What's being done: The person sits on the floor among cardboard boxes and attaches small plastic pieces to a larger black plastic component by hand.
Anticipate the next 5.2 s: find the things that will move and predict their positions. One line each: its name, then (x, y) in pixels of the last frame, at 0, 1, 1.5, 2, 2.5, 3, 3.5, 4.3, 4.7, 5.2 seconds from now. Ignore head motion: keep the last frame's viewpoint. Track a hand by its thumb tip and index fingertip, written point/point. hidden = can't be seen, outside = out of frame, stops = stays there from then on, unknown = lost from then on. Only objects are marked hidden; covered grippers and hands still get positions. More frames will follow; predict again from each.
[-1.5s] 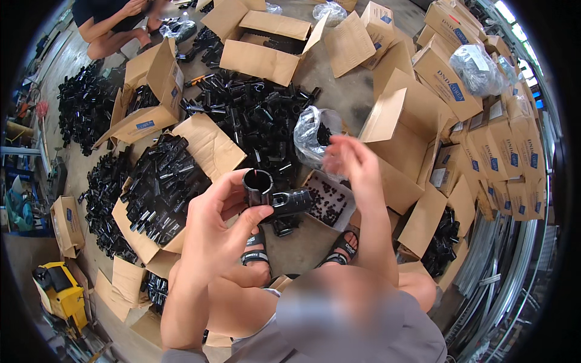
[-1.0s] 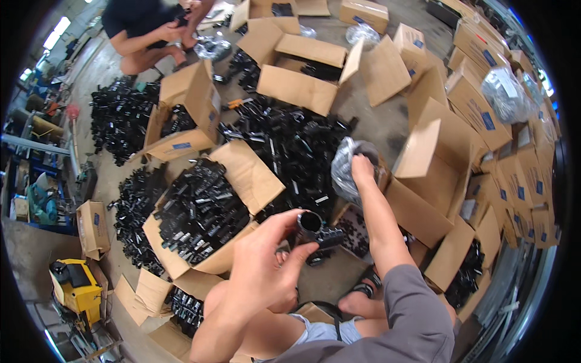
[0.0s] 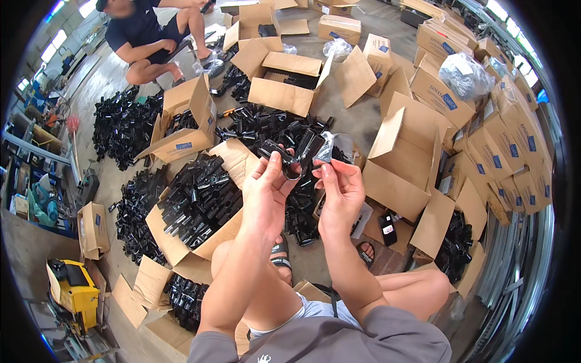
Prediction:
black T-shaped pipe joint: (292, 156) (319, 162) (333, 173) (338, 177) (342, 178) (325, 195) (324, 180) (326, 178) (317, 166) (315, 156)
left hand: (274, 153)/(283, 148) (312, 170)/(299, 147) (328, 184)/(317, 156) (333, 189)/(321, 158) (336, 195)/(330, 166) (324, 188)/(329, 182) (316, 175)/(319, 175) (318, 178)/(316, 166) (310, 171)/(304, 157) (310, 168)/(304, 151)
right hand: (326, 168)/(331, 164) (338, 177)/(340, 168) (351, 187)/(354, 179) (353, 189)/(350, 179) (356, 190)/(349, 178) (338, 190)/(334, 180) (360, 196)/(360, 196) (342, 220)/(342, 217) (351, 177)/(353, 168) (324, 169)/(329, 158)

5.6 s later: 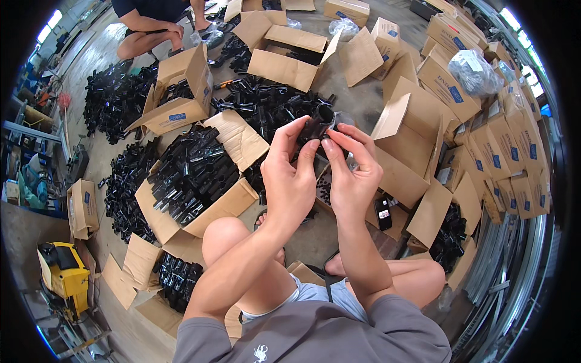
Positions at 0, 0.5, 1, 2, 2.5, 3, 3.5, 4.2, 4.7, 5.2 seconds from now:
right hand: (327, 143)/(332, 132) (328, 137)/(333, 132) (326, 144)/(332, 135) (368, 141)/(372, 131) (329, 141)/(342, 133) (327, 140)/(337, 137) (329, 140)/(336, 137) (328, 143)/(334, 137) (330, 141)/(336, 138) (330, 137)/(337, 135)

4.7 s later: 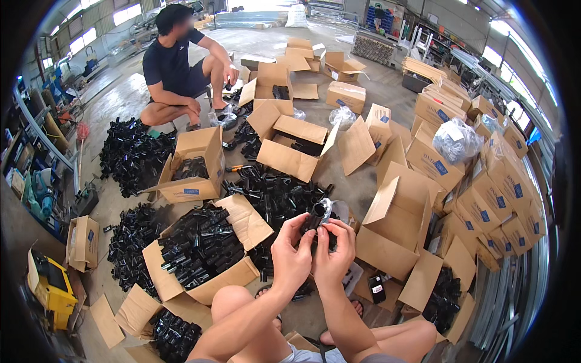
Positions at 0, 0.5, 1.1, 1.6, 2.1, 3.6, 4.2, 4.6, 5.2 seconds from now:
black T-shaped pipe joint: (316, 221) (316, 221) (321, 220) (313, 218) (330, 229) hidden (294, 301) (293, 305) (293, 305)
left hand: (310, 231)/(306, 216) (312, 231)/(308, 216) (312, 232)/(308, 217) (308, 230)/(304, 216) (318, 244)/(311, 222) (312, 239)/(312, 245) (306, 238)/(305, 233) (308, 240)/(307, 235) (302, 234)/(302, 230)
right hand: (321, 230)/(327, 227) (322, 227)/(327, 224) (321, 230)/(330, 225) (317, 228)/(324, 224) (340, 232)/(331, 227) (317, 295)/(317, 294) (295, 309)/(298, 305) (304, 294)/(303, 289) (292, 287)/(295, 279)

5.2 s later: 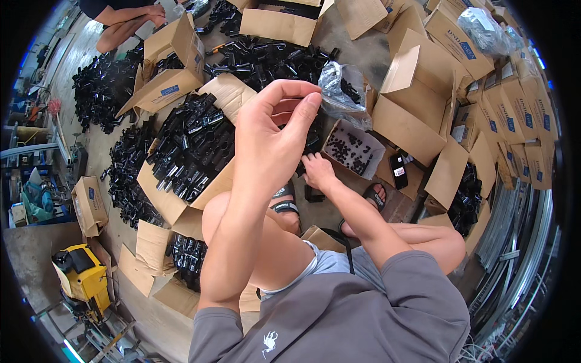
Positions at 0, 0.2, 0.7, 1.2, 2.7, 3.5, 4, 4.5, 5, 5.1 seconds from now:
black T-shaped pipe joint: hidden hidden hidden hidden (331, 118) (292, 166) (315, 183) hidden hidden hidden
left hand: (318, 97)/(316, 92) (306, 99)/(304, 92) (296, 94)/(295, 88) (301, 91)/(300, 85) (328, 123)/(321, 109) (229, 73)/(205, 64) (233, 85)/(216, 67) (325, 155)/(327, 129) (348, 154)/(350, 124) (347, 153)/(348, 123)
right hand: (306, 172)/(308, 161) (307, 195)/(316, 184) (302, 158)/(301, 154) (306, 159)/(308, 156) (365, 134)/(349, 110) (284, 169)/(296, 167) (318, 189)/(324, 192) (410, 103)/(409, 105) (422, 120)/(428, 124) (418, 117)/(424, 122)

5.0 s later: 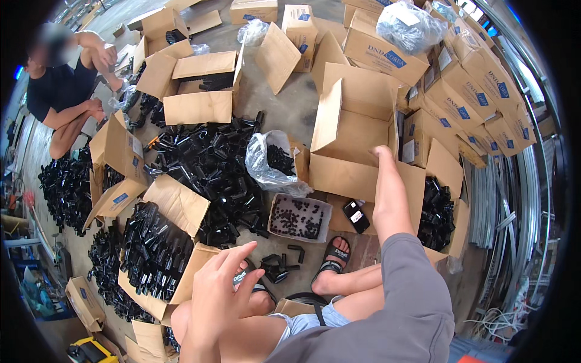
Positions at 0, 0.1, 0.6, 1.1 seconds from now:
left hand: (260, 272)/(253, 245) (259, 272)/(251, 245) (248, 285)/(245, 256) (290, 276)/(302, 253)
right hand: (368, 151)/(377, 150) (362, 150)/(372, 150) (368, 163)/(375, 161) (383, 157)/(385, 158)

